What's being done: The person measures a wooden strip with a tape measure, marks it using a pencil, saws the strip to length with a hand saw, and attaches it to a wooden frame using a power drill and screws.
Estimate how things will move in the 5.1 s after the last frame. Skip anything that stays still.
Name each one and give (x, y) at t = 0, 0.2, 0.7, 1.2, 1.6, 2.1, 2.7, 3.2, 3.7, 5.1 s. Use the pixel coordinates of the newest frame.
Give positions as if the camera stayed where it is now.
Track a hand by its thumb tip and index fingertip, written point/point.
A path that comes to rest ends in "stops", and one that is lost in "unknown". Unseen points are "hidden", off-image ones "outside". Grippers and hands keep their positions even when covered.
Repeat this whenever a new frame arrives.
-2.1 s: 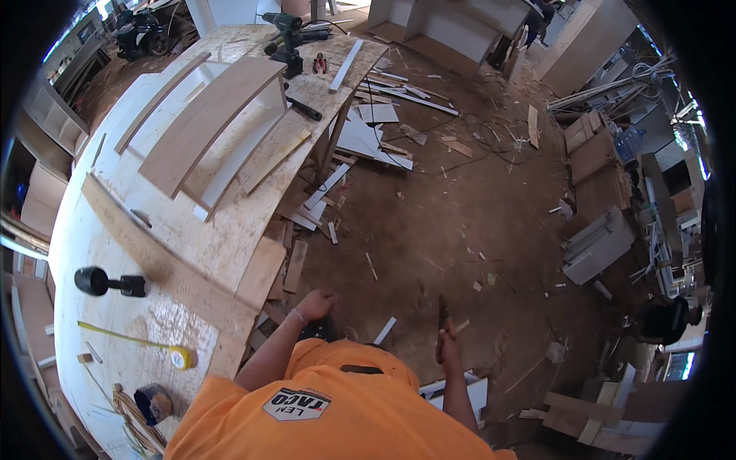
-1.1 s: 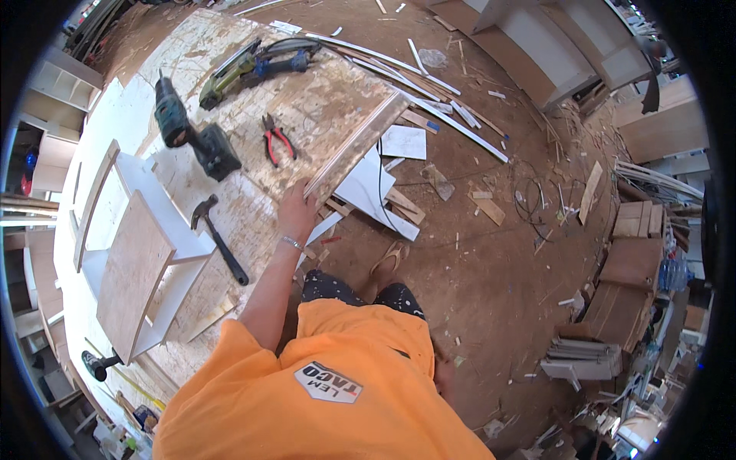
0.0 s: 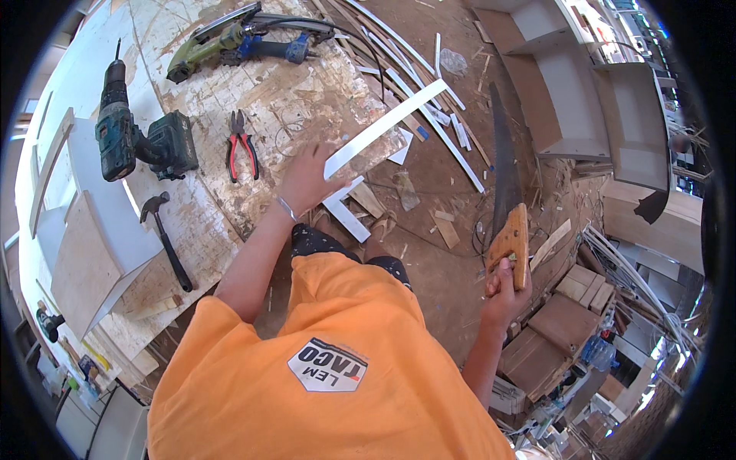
hand saw with wooden handle: (507, 201) (510, 203) (475, 192) (448, 174) (443, 173) (448, 182) (460, 194) (478, 215) (455, 174) (432, 138)
white-faced plywood strip: (383, 127) (387, 122) (446, 118) (448, 115) (456, 106) (464, 103) (466, 106) (472, 110) (472, 112) (457, 111)
left hand: (338, 166)/(333, 152) (335, 174)/(331, 156) (366, 142)/(366, 127) (387, 124)/(375, 126) (396, 125)/(385, 123) (396, 126)/(384, 127) (388, 124)/(380, 124) (393, 127)/(382, 129) (394, 127)/(382, 130) (375, 146)/(375, 137)
right hand: (504, 258)/(506, 259) (507, 260)/(508, 262) (480, 254)/(488, 246) (460, 227)/(470, 198) (457, 234)/(465, 200) (465, 236)/(470, 203) (484, 257)/(488, 219) (497, 275)/(504, 234) (476, 240)/(478, 200) (450, 195)/(454, 163)

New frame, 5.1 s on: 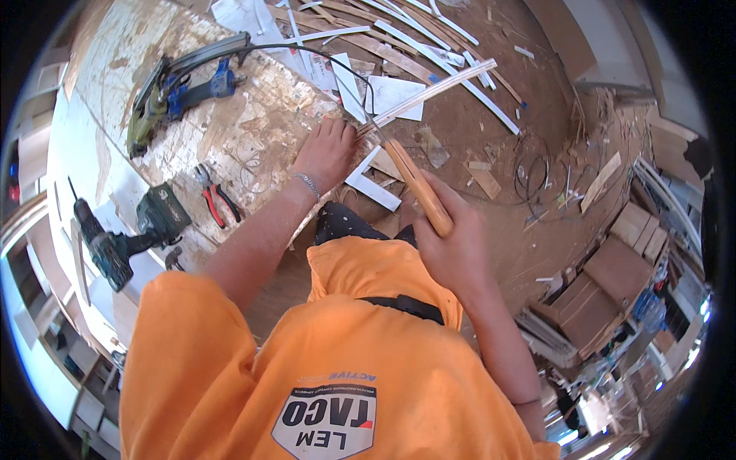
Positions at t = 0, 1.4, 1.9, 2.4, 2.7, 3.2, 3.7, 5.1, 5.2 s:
hand saw with wooden handle: (391, 147) (372, 119) (373, 126) (380, 135) (383, 137) (377, 126) (369, 127) (384, 139) (381, 132)
white-faced plywood strip: (420, 98) (422, 104) (425, 105) (428, 111) (429, 110) (427, 112) (425, 113) (434, 128) (431, 116)
left hand: (349, 147)/(347, 137) (353, 155)/(350, 146) (348, 156)/(347, 148) (354, 161)/(350, 154) (357, 158)/(351, 152) (359, 158)/(354, 150) (354, 157)/(349, 148) (358, 171)/(356, 160) (356, 165)/(353, 156)
right hand: (422, 222)/(428, 171) (406, 192)/(409, 148) (405, 197)/(412, 150) (406, 217)/(416, 161) (410, 227)/(421, 170) (407, 195)/(412, 153) (399, 196)/(401, 155) (401, 216)/(414, 169) (401, 207)/(412, 158)

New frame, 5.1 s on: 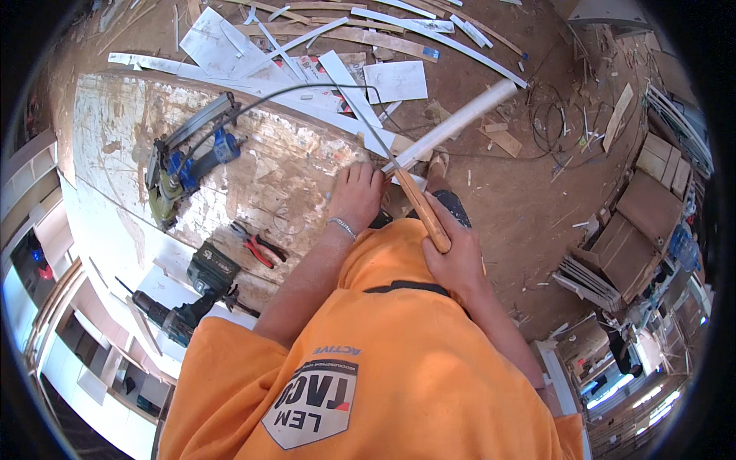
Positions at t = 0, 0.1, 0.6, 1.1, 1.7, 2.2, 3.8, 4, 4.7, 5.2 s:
hand saw with wooden handle: (397, 169) (392, 164) (383, 171) (389, 186) (390, 189) (395, 198) (479, 267) (393, 174) (410, 193) (390, 178)
white-faced plywood strip: (442, 131) (436, 119) (414, 102) (426, 119) (424, 114) (428, 116) (421, 114) (421, 112) (406, 98) (408, 103)
left hand: (379, 190)/(376, 180) (377, 185)/(371, 177) (361, 160)/(354, 161) (377, 166)/(368, 165) (376, 156)/(365, 158) (378, 155)/(368, 160) (372, 159)/(362, 164) (371, 159)/(362, 164) (362, 159)/(354, 163) (363, 156)/(356, 162)
right hand: (427, 239)/(431, 193) (426, 232)/(427, 184) (428, 217)/(421, 175) (437, 227)/(430, 186) (430, 229)/(428, 187) (439, 239)/(434, 196) (495, 299)/(490, 261) (435, 224)/(424, 188) (446, 242)/(434, 203) (433, 221)/(421, 184)

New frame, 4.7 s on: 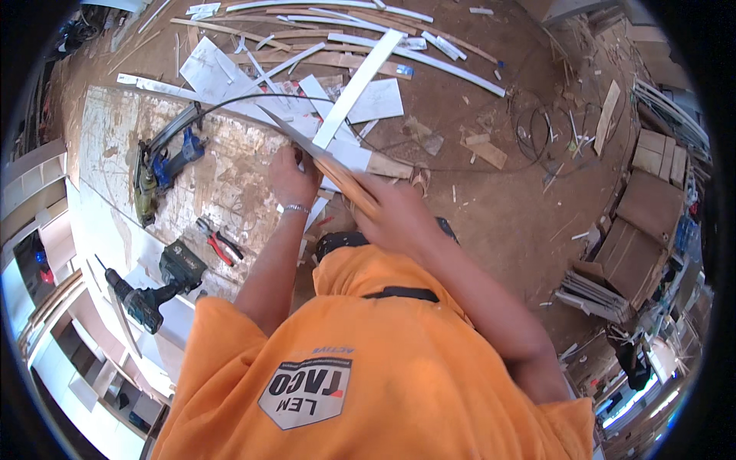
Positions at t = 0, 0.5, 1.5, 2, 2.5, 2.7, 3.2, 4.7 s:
hand saw with wooden handle: (320, 159) (304, 147) (469, 165) (318, 239) (239, 198) (231, 214) stops
white-faced plywood strip: (351, 95) (351, 99) (316, 157) (273, 258) (270, 360) (310, 378) (297, 395) (238, 327)
left hand: (311, 155)/(304, 159) (312, 152)/(304, 158) (328, 151)/(310, 145) (248, 241)/(253, 218) (262, 357)/(270, 348) (297, 368)/(308, 368) (276, 390)/(272, 380) (262, 385)/(268, 380)
right hand: (376, 219)/(361, 179) (361, 198)/(349, 162) (507, 217)/(508, 185) (426, 276)/(398, 251) (315, 211)/(282, 202) (309, 252)/(282, 243) (312, 384)/(311, 374) (236, 334)/(235, 323)

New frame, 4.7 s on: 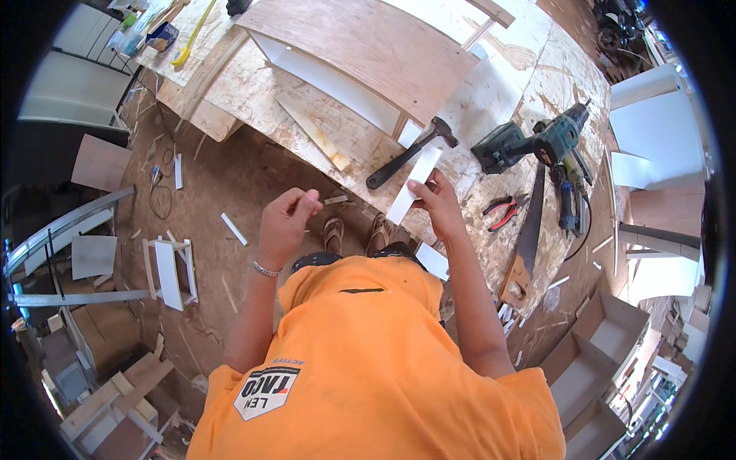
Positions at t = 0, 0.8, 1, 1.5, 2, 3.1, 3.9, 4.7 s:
white-faced plywood strip: (414, 185) (401, 198) (445, 147) (425, 133) (408, 131) (406, 128) (434, 125) (433, 118)
wooden frame with white panels: (366, 58) (366, 58) (366, 58) (366, 58) (366, 58) (366, 58) (415, 99) (412, 92)
left hand: (315, 194)/(316, 202) (362, 198)/(357, 192) (312, 196)/(312, 186) (303, 214)/(303, 201) (371, 154)/(372, 133) (411, 119)/(428, 91) (413, 110)/(423, 96) (414, 109)/(418, 100)
right hand: (411, 183)/(412, 177) (399, 203)/(403, 189) (439, 150)/(449, 142) (421, 137)/(429, 125) (402, 135)/(409, 127) (404, 134)/(413, 121) (412, 141)/(424, 134) (414, 139)/(425, 129)

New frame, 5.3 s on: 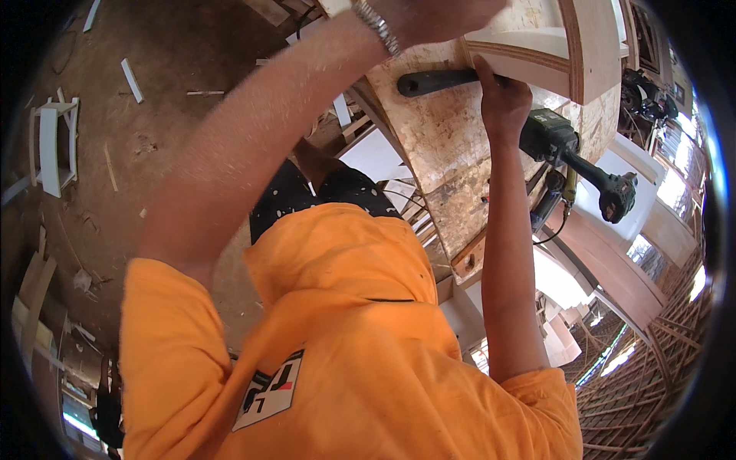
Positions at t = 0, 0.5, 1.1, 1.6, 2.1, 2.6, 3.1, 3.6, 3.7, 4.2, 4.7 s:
white-faced plywood strip: (520, 64) (515, 64) (531, 71) (529, 66) (511, 62) (611, 24) hidden hidden hidden hidden hidden
wooden frame with white panels: (552, 29) (552, 29) (552, 29) (555, 44) (557, 33) hidden hidden hidden hidden hidden hidden
left hand: outside (457, 43)/(473, 26) (516, 94)/(520, 33) (515, 82)/(509, 41) (510, 81)/(506, 40) (623, 71)/(591, 25) unknown
right hand: (477, 60)/(488, 59) (472, 56)/(481, 51) (468, 69)/(485, 53) (467, 67)/(476, 62) (465, 68)/(480, 48) (539, 111)/(561, 98) unknown

